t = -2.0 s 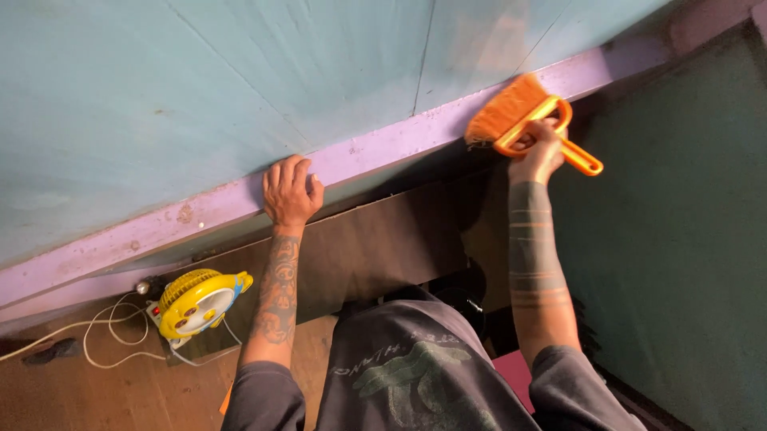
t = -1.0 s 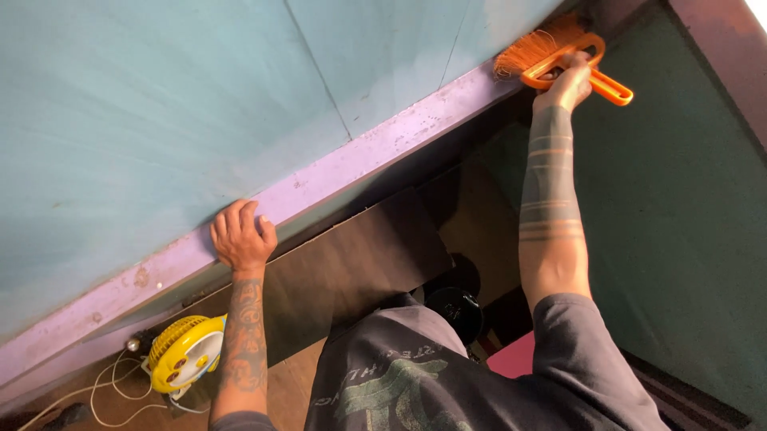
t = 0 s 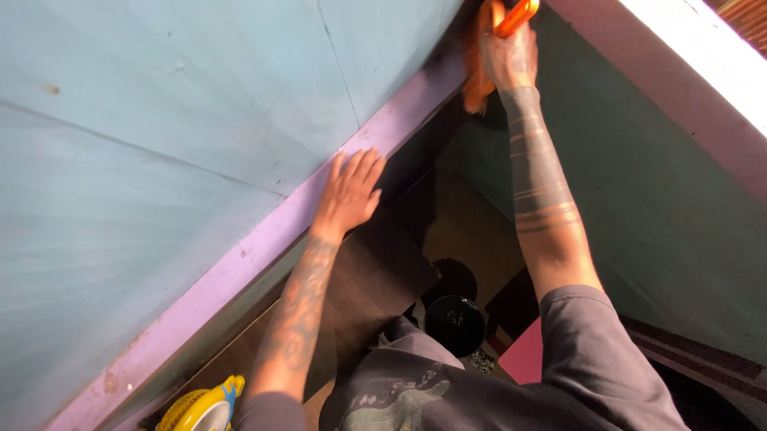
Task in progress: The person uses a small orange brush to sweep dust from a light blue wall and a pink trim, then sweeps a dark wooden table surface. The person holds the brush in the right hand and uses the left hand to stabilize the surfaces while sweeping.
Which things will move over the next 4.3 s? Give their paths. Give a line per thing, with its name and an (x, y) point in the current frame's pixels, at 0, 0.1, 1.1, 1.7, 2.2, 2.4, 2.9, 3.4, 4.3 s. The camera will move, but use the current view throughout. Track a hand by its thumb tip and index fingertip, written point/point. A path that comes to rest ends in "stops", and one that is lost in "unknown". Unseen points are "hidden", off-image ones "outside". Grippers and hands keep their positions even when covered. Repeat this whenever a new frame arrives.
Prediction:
small orange hand brush: (485, 46) (482, 47) (496, 26) (407, 127) (295, 251) (267, 282) (234, 362) (382, 372) (365, 353)
left hand: (376, 190)/(380, 158) (383, 168)/(392, 136) (383, 166)/(394, 136) (354, 184)/(355, 179) (224, 308)/(221, 303) (198, 348)/(185, 341) (177, 412)/(155, 400) outside outside
right hand: (493, 28)/(495, 37) (487, 7)/(494, 30) (486, 11)/(494, 36) (410, 124)/(409, 119) (297, 255)/(293, 243) (274, 286)/(271, 281) (236, 374)/(244, 363) (382, 373)/(386, 359) (367, 350)/(367, 346)

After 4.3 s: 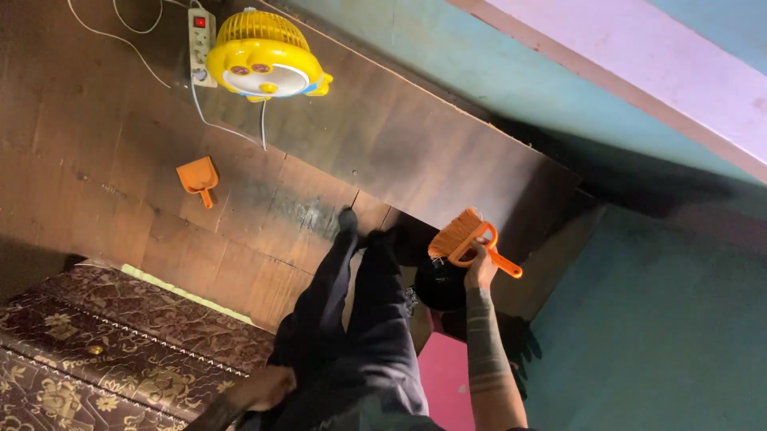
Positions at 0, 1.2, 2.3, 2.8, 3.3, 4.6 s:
small orange hand brush: (469, 242) (431, 182) (314, 161) (442, 100) (398, 93) hidden
left hand: (289, 387)/(292, 394) (345, 161)/(345, 153) (295, 171)/(292, 162) (330, 177)/(328, 163) (309, 155)/(308, 148) (318, 151)/(322, 139)
right hand: (474, 243)/(479, 242) (438, 189)/(440, 176) (318, 156)/(314, 149) (449, 95)/(452, 93) (404, 109)/(410, 103) unknown

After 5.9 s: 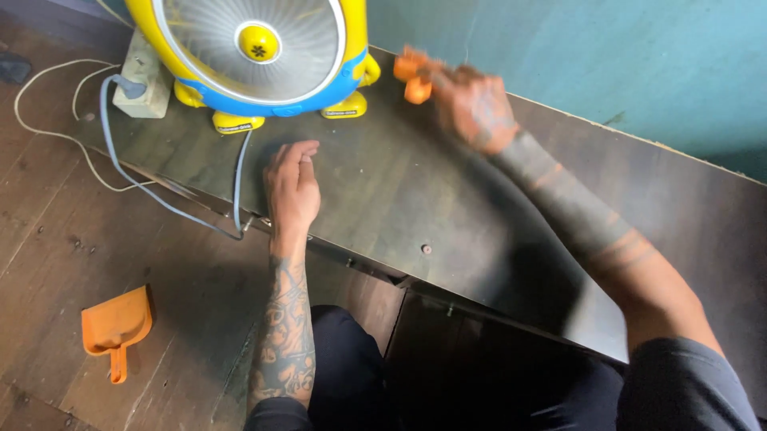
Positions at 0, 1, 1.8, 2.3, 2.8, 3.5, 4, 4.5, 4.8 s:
small orange hand brush: (415, 74) (449, 37) (439, 79) (428, 113) (435, 128) (429, 150) (405, 207) (406, 196) (410, 175)
left hand: (304, 158)/(317, 147) (319, 163)/(332, 154) (309, 159)/(325, 149) (310, 162)/(322, 152) (307, 170)/(326, 153) (309, 175)/(329, 154) (317, 172)/(335, 153) stops
right hand: (434, 93)/(438, 94) (469, 55)/(466, 45) (442, 53)/(444, 49) (440, 83)/(435, 79) (456, 93)/(451, 95) (463, 124)/(447, 115) (411, 170)/(409, 164) (427, 155)/(419, 148) (424, 135)/(419, 128)

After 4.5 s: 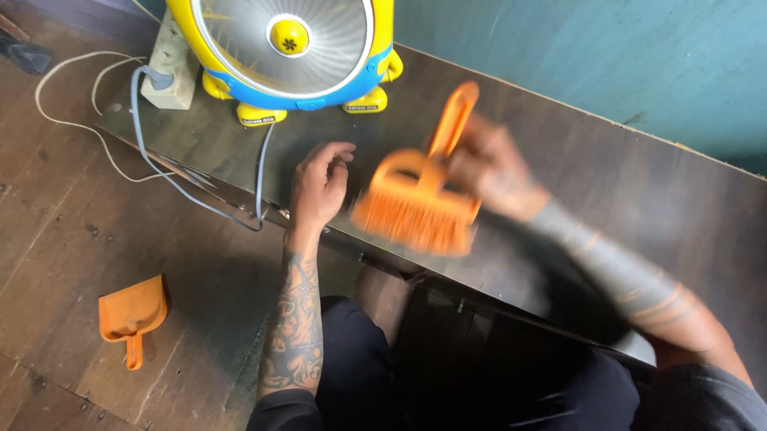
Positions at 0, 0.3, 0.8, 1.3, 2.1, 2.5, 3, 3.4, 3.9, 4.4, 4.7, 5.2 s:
small orange hand brush: (425, 194) (428, 174) (490, 62) (424, 229) (490, 58) (465, 143) (437, 186) (435, 201) (478, 102) (461, 77) (442, 238) (490, 105)
left hand: (338, 164)/(354, 149) (338, 164)/(353, 148) (335, 167)/(353, 150) (338, 165)/(354, 147) (338, 165)/(355, 150) (338, 164)/(353, 149) (339, 164)/(354, 149) (345, 160)/(357, 148) (376, 167)/(386, 155) (375, 167)/(383, 154) (377, 170)/(382, 154) (394, 180)/(401, 164)
right hand: (448, 154)/(440, 147) (444, 134)/(439, 126) (503, 27)/(511, 25) (428, 192)/(418, 183) (516, 16)/(519, 19) (483, 73)/(475, 70) (446, 124)/(450, 123) (434, 186)/(445, 173) (477, 74)/(494, 70) (479, 78)/(474, 66) (445, 222)/(445, 218) (489, 74)/(514, 81)

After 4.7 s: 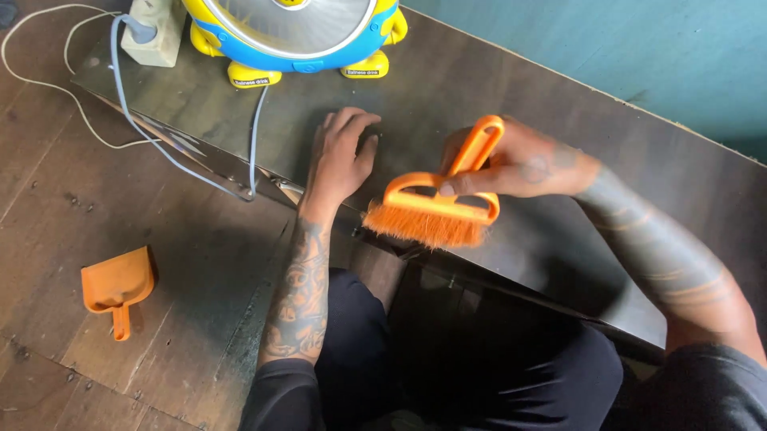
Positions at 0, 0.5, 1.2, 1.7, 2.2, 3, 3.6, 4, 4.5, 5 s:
small orange hand brush: (440, 205) (493, 71) (475, 203) (509, 103) (532, 18) (534, 118) (545, 67) (516, 179) (535, 39) (516, 212)
left hand: (372, 137)/(378, 121) (390, 149)/(398, 132) (393, 149)/(401, 137) (395, 156)/(409, 141) (410, 164)/(422, 150) (420, 166)/(430, 152) (421, 170)/(431, 156) (418, 167)/(434, 155) (414, 166)/(433, 157) (404, 166)/(428, 152)
right hand: (444, 189)/(444, 184) (493, 37)/(518, 46) (470, 172)/(481, 168) (514, 69)/(523, 73) (540, 25)/(547, 20) (538, 92)/(545, 90) (546, 75)/(560, 65) (519, 144)/(526, 156) (527, 37)/(528, 49) (528, 199)/(521, 195)

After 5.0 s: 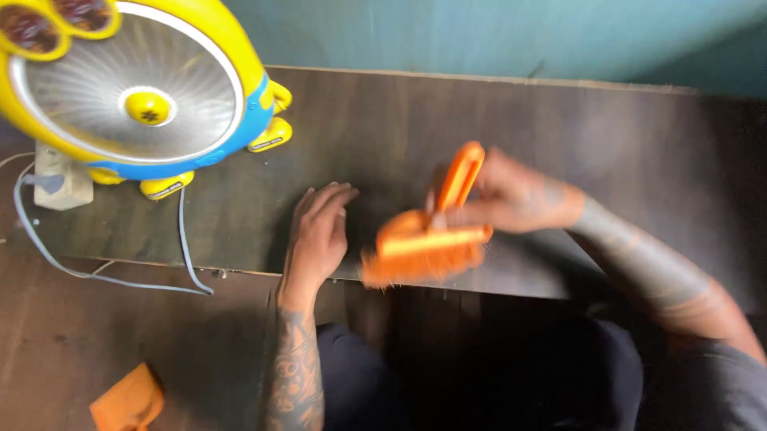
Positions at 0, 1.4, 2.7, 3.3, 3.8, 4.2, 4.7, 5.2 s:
small orange hand brush: (434, 235) (415, 246) (443, 246) (480, 46) (447, 248) (457, 105) (473, 109) (489, 209)
left hand: (338, 211)/(356, 190) (355, 191)/(359, 168) (365, 196)/(370, 171) (372, 194)/(377, 169) (375, 195)/(376, 170) (377, 195)/(379, 170) (380, 201)/(383, 176) (408, 215)/(417, 189)
right hand: (438, 220)/(433, 215) (399, 202)/(420, 201) (435, 217)/(443, 222) (475, 9)/(477, 10) (443, 207)/(447, 209) (462, 57)/(470, 63) (486, 84)/(491, 80) (495, 175)/(507, 175)

